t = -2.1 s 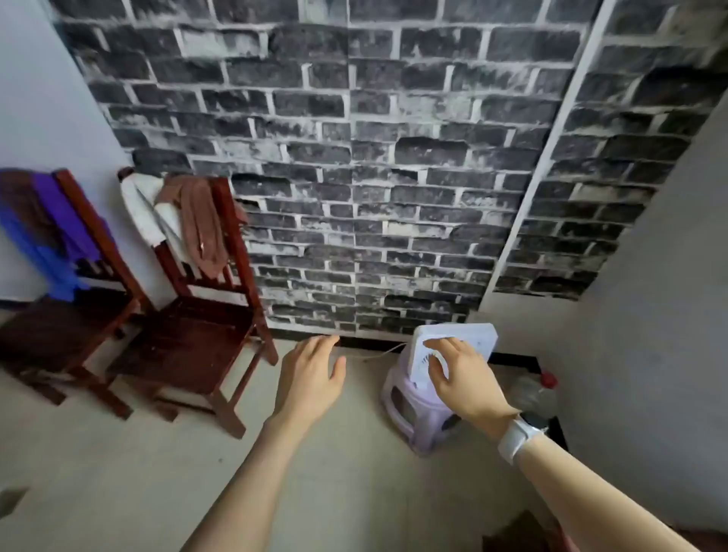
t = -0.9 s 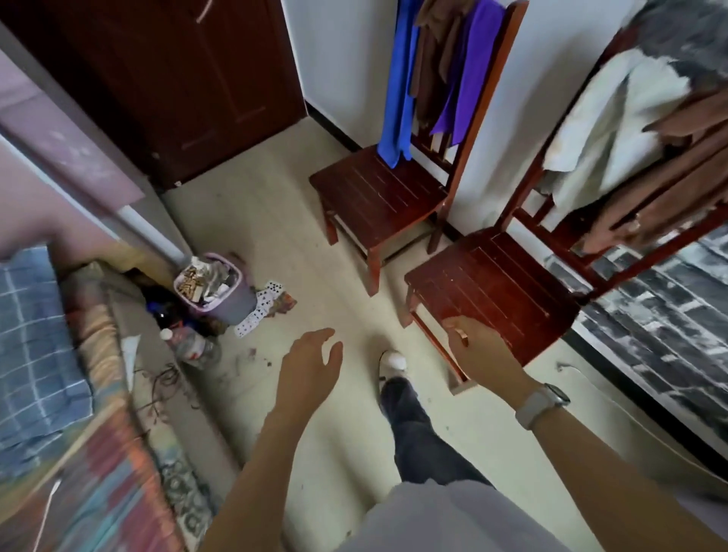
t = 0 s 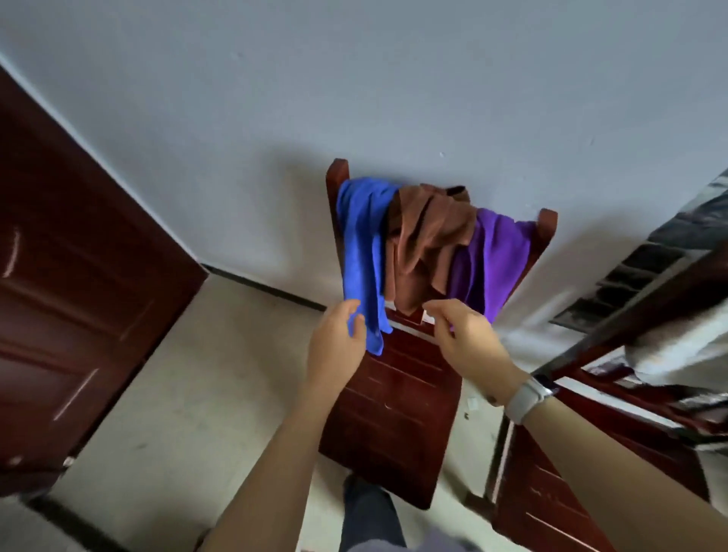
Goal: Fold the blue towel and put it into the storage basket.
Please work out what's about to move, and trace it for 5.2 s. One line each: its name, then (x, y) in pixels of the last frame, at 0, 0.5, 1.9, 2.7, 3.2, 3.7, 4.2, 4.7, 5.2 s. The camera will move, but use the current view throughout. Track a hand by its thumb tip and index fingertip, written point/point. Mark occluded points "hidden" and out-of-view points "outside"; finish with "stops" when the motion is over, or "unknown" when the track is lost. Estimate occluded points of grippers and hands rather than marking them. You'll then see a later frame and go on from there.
blue towel: (364, 256) (384, 240) (385, 427) (408, 388) (411, 377) (419, 378) (410, 386) (408, 413) (391, 450)
left hand: (357, 316)/(356, 302) (367, 214)/(363, 212) (325, 397)/(337, 384) (396, 347)/(413, 352) (316, 304)/(329, 317) (312, 307)/(328, 306) (294, 317)/(303, 305) (300, 383)/(310, 374) (285, 382)/(287, 378)
right hand: (438, 315)/(423, 308) (414, 249)/(416, 228) (425, 431)/(417, 427) (406, 423)/(403, 398) (486, 426)/(489, 411) (560, 466)/(556, 452) (554, 447)/(559, 424) (533, 471)/(528, 451) (516, 508)/(507, 500)

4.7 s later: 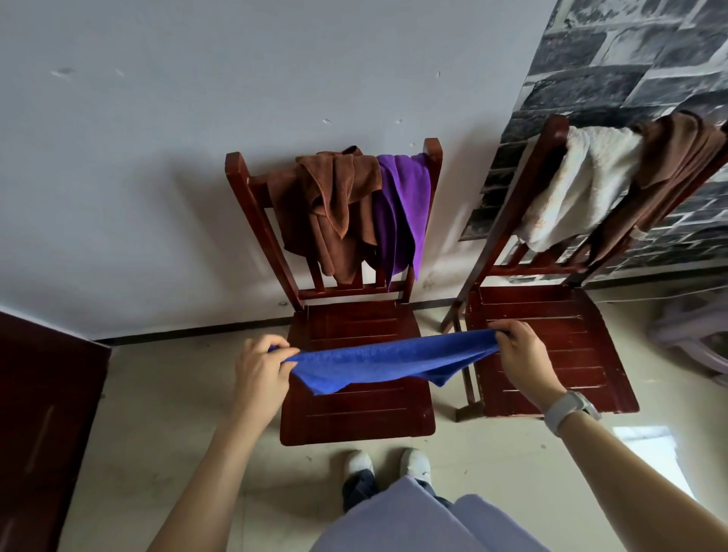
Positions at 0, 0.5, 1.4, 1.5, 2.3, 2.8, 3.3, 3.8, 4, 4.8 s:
blue towel: (387, 362) (384, 393) (356, 357) (358, 362) (361, 355) (366, 366) (360, 350) (365, 363) stops
left hand: (288, 370)/(294, 358) (274, 374)/(274, 372) (291, 307)/(288, 310) (292, 310)/(285, 308) (309, 416)/(304, 418) (320, 450)/(321, 454) (296, 354)/(298, 348) (306, 434)/(303, 435) (308, 432)/(305, 433) (300, 428)/(298, 427)
right hand: (500, 335)/(490, 325) (500, 367)/(492, 365) (411, 303)/(413, 304) (409, 308)/(417, 301) (427, 403)/(434, 401) (435, 425)/(432, 427) (427, 328)/(425, 330) (435, 417)/(435, 419) (431, 417)/(431, 421) (439, 417)/(442, 415)

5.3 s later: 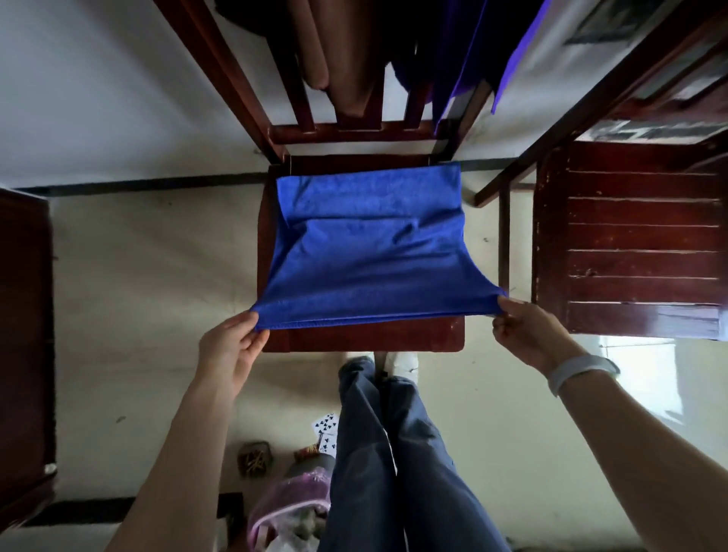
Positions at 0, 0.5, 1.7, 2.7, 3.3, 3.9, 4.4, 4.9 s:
blue towel: (372, 250) (381, 262) (386, 334) (363, 253) (371, 287) (372, 294) stops
left hand: (258, 315)/(260, 311) (212, 277)/(213, 260) (138, 340)/(149, 318) (241, 168)/(243, 162) (265, 314)/(269, 314) (281, 351)/(283, 353) (329, 357)/(331, 342) (341, 295)/(338, 273)
right hand: (495, 302)/(507, 305) (559, 264)/(551, 234) (655, 312)/(638, 306) (470, 153)/(469, 150) (475, 290)/(481, 290) (489, 323)/(481, 322) (411, 339)/(406, 330) (384, 287)/(373, 265)

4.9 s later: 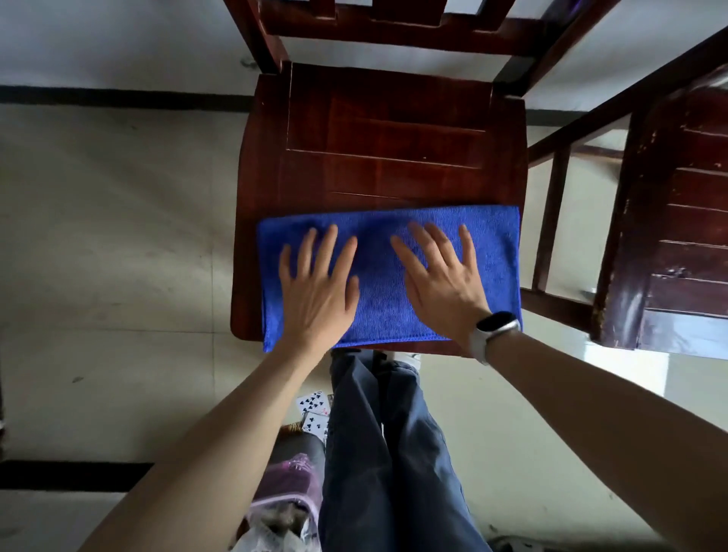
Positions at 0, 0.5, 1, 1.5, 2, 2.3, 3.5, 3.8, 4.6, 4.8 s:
blue towel: (387, 277) (387, 277) (388, 277) (380, 278) (322, 285) (323, 282) (330, 277) (334, 276) (373, 254) (374, 255)
left hand: (350, 275)/(348, 243) (348, 252)/(316, 210) (356, 292)/(337, 253) (323, 286)/(319, 278) (293, 306)/(291, 313) (272, 316)/(270, 305) (304, 268)/(299, 227) (296, 237)/(296, 218) (341, 242)/(327, 195) (311, 217)/(299, 203)
right hand: (411, 270)/(399, 237) (462, 234)/(473, 197) (506, 265)/(507, 272) (467, 259)/(472, 267) (321, 226)/(316, 207) (296, 216)/(301, 202) (375, 294)/(399, 280) (376, 293)/(399, 287) (414, 250)/(424, 214) (444, 252)/(451, 248)

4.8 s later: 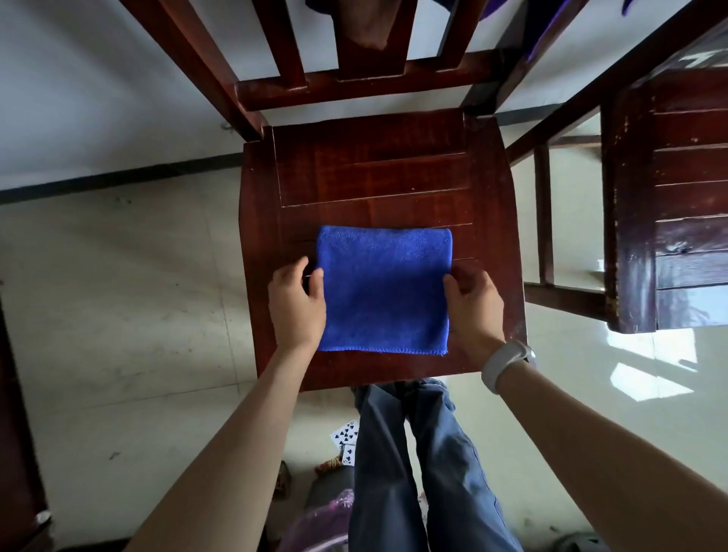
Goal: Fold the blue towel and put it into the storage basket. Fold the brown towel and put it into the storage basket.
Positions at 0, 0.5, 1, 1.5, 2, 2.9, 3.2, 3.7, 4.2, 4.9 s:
blue towel: (383, 290) (387, 290) (599, 378) outside hidden outside outside outside outside outside
left hand: (317, 267)/(303, 255) (337, 260)/(327, 259) (520, 313)/(496, 269) outside unknown
right hand: (449, 275)/(455, 269) (435, 280)/(441, 282) (706, 367)/(700, 340) outside unknown

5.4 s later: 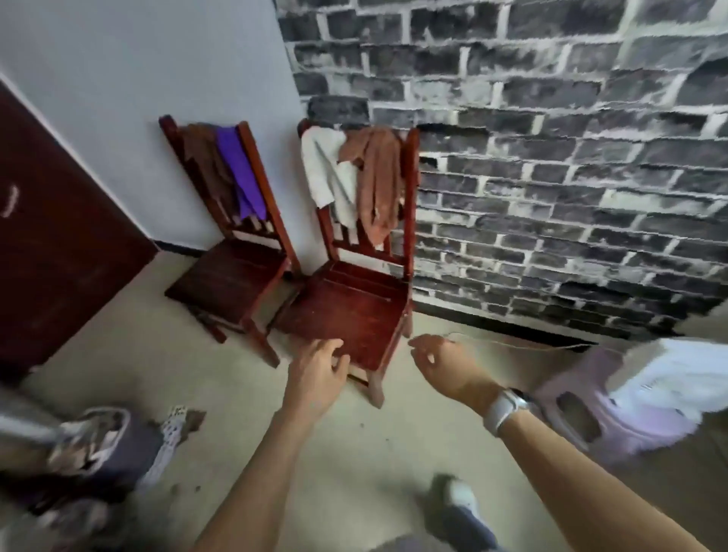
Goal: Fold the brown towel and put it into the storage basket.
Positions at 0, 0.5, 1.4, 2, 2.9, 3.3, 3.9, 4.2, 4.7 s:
brown towel: (207, 168) (207, 168) (203, 132) (175, 110) (142, 202) (166, 170) (165, 171) (175, 170) (170, 174)
left hand: (343, 356)/(340, 342) (212, 290)/(215, 290) (195, 126)/(198, 116) (155, 75)/(156, 70) (132, 168)/(137, 155) (135, 128)/(139, 129) (134, 130)/(138, 116) (136, 133)/(142, 132) (141, 149)/(144, 147)
right hand: (417, 346)/(408, 348) (257, 274)/(259, 282) (208, 129)/(217, 129) (208, 131)/(219, 116) (138, 160)/(137, 161) (158, 160)/(161, 151) (186, 129)/(190, 125) (188, 132)/(197, 151) (206, 136)/(202, 129)

